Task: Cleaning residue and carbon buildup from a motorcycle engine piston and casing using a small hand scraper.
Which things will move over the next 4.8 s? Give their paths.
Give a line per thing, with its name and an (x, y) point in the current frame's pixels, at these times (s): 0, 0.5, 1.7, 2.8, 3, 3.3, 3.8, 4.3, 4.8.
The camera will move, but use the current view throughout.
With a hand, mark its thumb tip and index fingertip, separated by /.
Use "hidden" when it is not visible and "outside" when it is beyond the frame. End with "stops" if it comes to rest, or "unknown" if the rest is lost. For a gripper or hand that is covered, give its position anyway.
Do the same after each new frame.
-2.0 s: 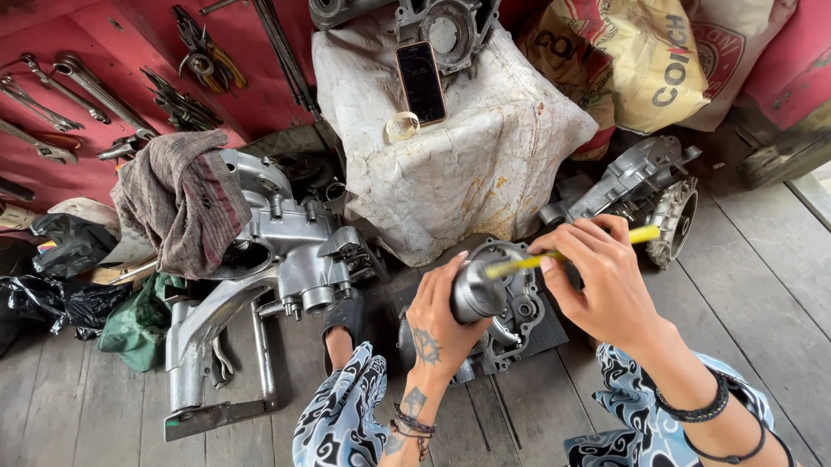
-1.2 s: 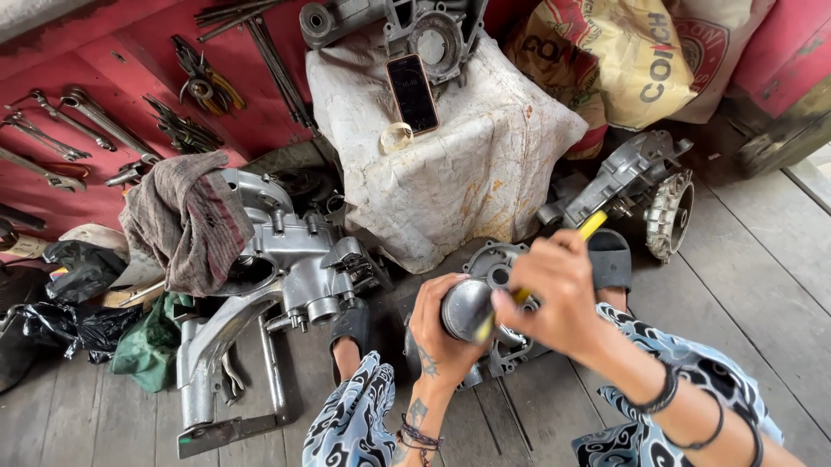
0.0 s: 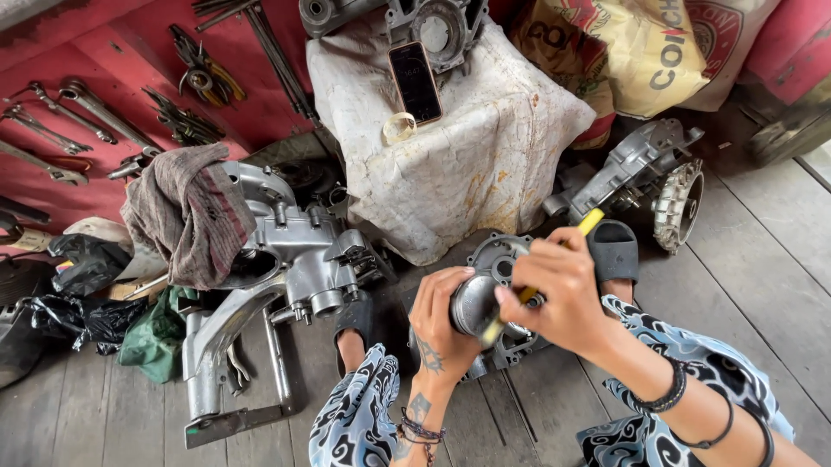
silver metal piston: (475, 305) (474, 305) (484, 308) (478, 303) (486, 314) (494, 322) (492, 317) (491, 314) (486, 311)
yellow-handled wire brush: (540, 278) (535, 279) (543, 271) (557, 262) (557, 255) (559, 254) (556, 252) (552, 254) (546, 258)
left hand: (501, 291)/(472, 273) (493, 291)/(472, 273) (506, 313)/(484, 279) (502, 324)/(480, 284) (509, 335)/(485, 284) (517, 338)/(493, 290) (507, 324)/(487, 285) (499, 323)/(486, 283) (500, 318)/(481, 281)
right hand: (490, 283)/(522, 296) (486, 284)/(516, 299) (500, 279)/(524, 291) (507, 261)/(542, 279) (525, 255)/(546, 269) (525, 256)/(546, 269) (520, 255)/(542, 269) (515, 251)/(535, 270) (511, 256)/(530, 270)

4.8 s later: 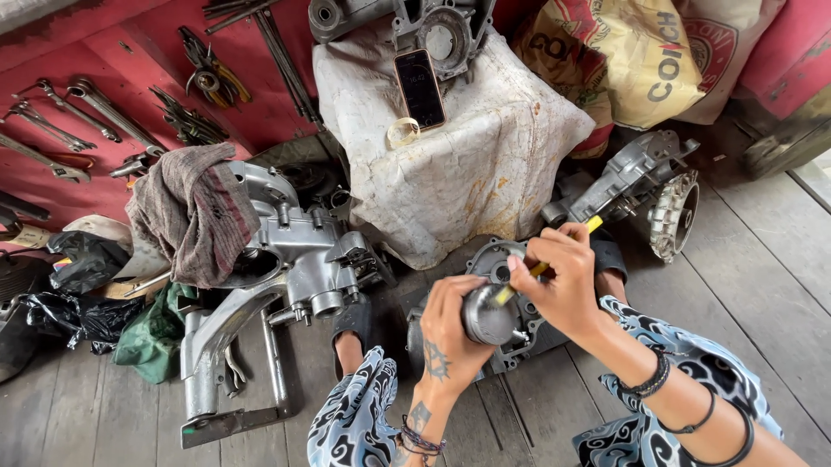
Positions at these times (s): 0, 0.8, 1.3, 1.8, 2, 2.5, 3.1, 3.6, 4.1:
silver metal piston: (488, 314) (473, 307) (491, 315) (478, 306) (467, 297) (481, 303) (495, 312) (488, 306) (486, 310)
yellow-handled wire brush: (547, 262) (550, 266) (553, 259) (546, 262) (534, 277) (539, 264) (545, 259) (548, 263) (546, 272)
left hand: (501, 322)/(483, 284) (494, 310)/(467, 281) (511, 326)/(488, 284) (502, 323)/(473, 277) (489, 309)/(460, 272) (498, 327)/(475, 277) (512, 334)/(489, 286) (509, 327)/(483, 281) (504, 339)/(485, 286)
right hand: (513, 261)/(531, 274) (506, 260)/(534, 283) (518, 258)/(539, 273) (509, 262)/(528, 278) (496, 280)/(521, 292) (499, 270)/(518, 277) (507, 260)/(528, 276) (510, 263)/(530, 280) (510, 275)/(529, 288)

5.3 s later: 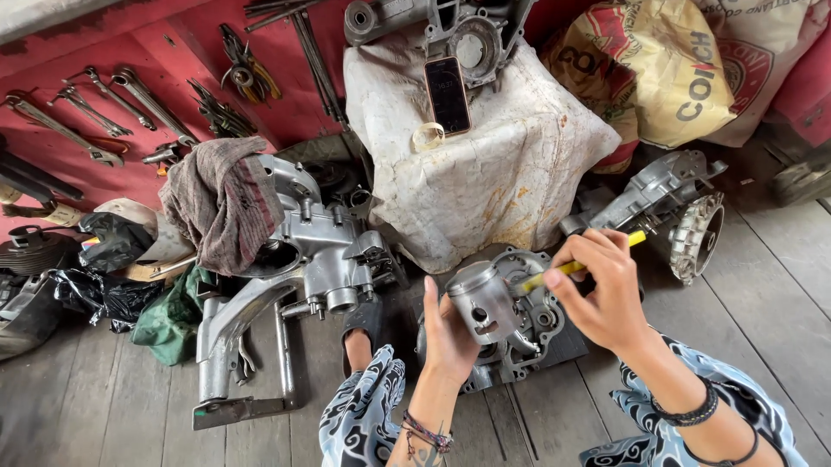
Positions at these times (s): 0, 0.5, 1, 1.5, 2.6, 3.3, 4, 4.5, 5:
silver metal piston: (483, 302) (484, 303) (487, 309) (477, 303) (476, 302) (476, 303) (494, 287) (488, 286) (496, 292)
yellow-handled wire brush: (579, 262) (563, 274) (579, 263) (548, 293) (569, 272) (576, 267) (578, 273) (588, 260) (599, 253)
left hand: (425, 275)/(479, 269) (478, 294)/(488, 265) (488, 312)/(485, 266) (481, 300)/(474, 264) (480, 298)/(475, 262) (476, 297)/(478, 263) (520, 312)/(471, 246) (519, 313)/(446, 245) (519, 320)/(487, 269)
right hand: (540, 266)/(555, 278) (507, 318)/(538, 293) (531, 301)/(562, 280) (493, 340)/(534, 313) (508, 310)/(545, 289) (511, 299)/(555, 282) (519, 301)/(558, 288) (525, 291)/(567, 274) (553, 260)/(577, 264)

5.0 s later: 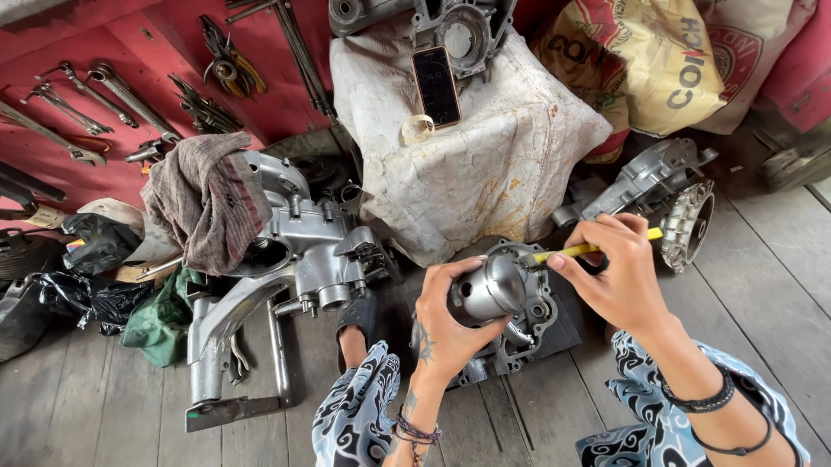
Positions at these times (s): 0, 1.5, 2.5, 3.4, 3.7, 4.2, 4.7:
silver metal piston: (487, 289) (476, 317) (470, 309) (464, 309) (463, 312) (462, 319) (470, 326)
yellow-handled wire brush: (590, 248) (557, 271) (549, 298) (547, 301) (544, 304) (552, 290) (560, 284)
left hand: (510, 317)/(478, 266) (450, 282)/(474, 290) (432, 279)/(468, 285) (427, 278)/(456, 285) (429, 280)/(456, 288) (428, 284)/(454, 292) (440, 286)/(466, 299)
right hand: (543, 256)/(568, 260) (511, 290)/(550, 292) (497, 333)/(540, 320) (490, 344)/(535, 324) (493, 344)/(538, 327) (505, 313)/(545, 313) (511, 307)/(552, 306)

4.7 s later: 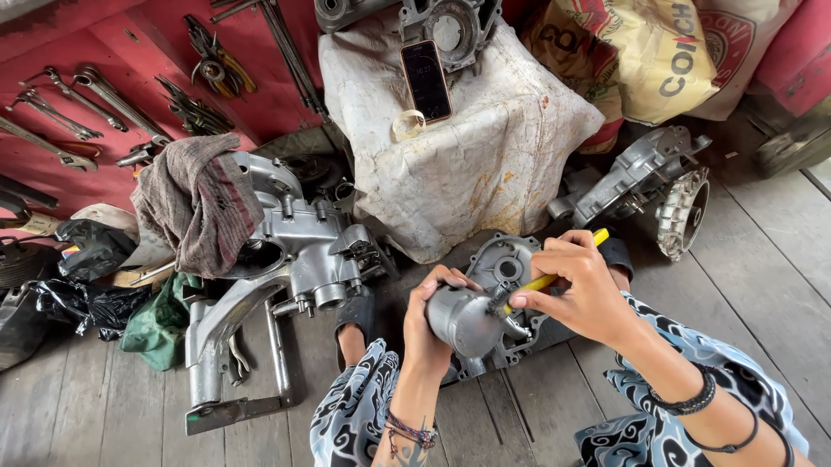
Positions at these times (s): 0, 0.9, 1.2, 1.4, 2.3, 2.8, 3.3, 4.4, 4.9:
silver metal piston: (464, 320) (469, 317) (465, 304) (469, 304) (470, 298) (473, 286) (464, 287) (470, 318) (472, 291)
yellow-handled wire brush: (552, 275) (553, 286) (544, 296) (558, 275) (555, 280) (564, 267) (554, 273) (567, 264) (580, 261)
left hand: (432, 281)/(459, 293) (436, 282)/(466, 287) (428, 276)/(461, 282) (446, 275)/(476, 284) (448, 265)/(464, 277) (452, 266)/(459, 279) (431, 259)/(477, 280) (436, 272)/(496, 294) (430, 272)/(496, 276)
right hand: (503, 300)/(545, 297) (501, 323)/(543, 308) (485, 332)/(533, 318) (497, 303)/(541, 297) (493, 309)/(543, 302) (508, 274)/(537, 282) (518, 277)/(532, 291) (527, 271)/(535, 280) (538, 281)/(559, 283)

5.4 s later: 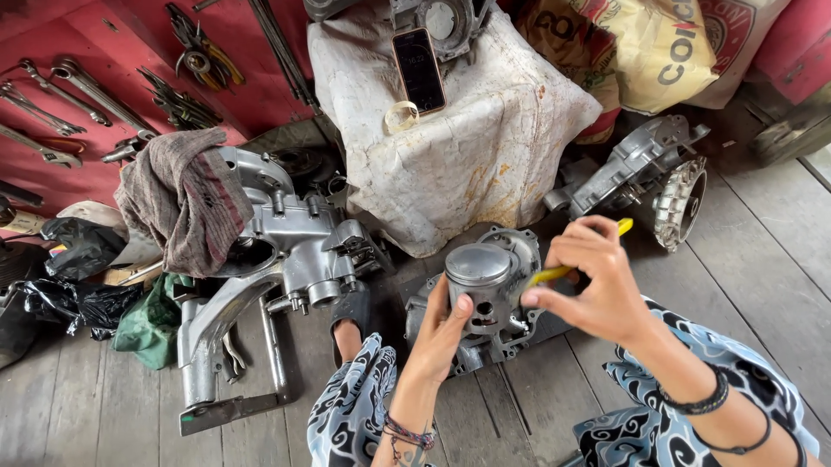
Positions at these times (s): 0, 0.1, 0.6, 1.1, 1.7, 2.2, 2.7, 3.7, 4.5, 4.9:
silver metal piston: (478, 285) (477, 287) (480, 286) (491, 289) (484, 293) (477, 300) (477, 293) (467, 293) (452, 287) (453, 283)
yellow-handled wire brush: (571, 265) (576, 264) (577, 266) (573, 274) (583, 257) (575, 267) (569, 272) (570, 270) (561, 273) (558, 281)
left hand: (466, 300)/(457, 269) (466, 303)/(464, 268) (496, 314)/(469, 268) (512, 322)/(475, 277) (448, 290)/(451, 264) (480, 321)/(454, 264) (460, 295)/(462, 267) (435, 298)/(439, 259) (422, 294)/(422, 256) (430, 288)/(419, 256)
right hand: (517, 300)/(556, 291) (519, 296)/(558, 287) (517, 299)/(555, 294) (511, 311)/(550, 302) (530, 285)/(565, 280) (524, 293)/(552, 289) (513, 311)/(547, 297) (516, 306)/(552, 291) (504, 312)/(543, 296) (498, 325)/(538, 304)

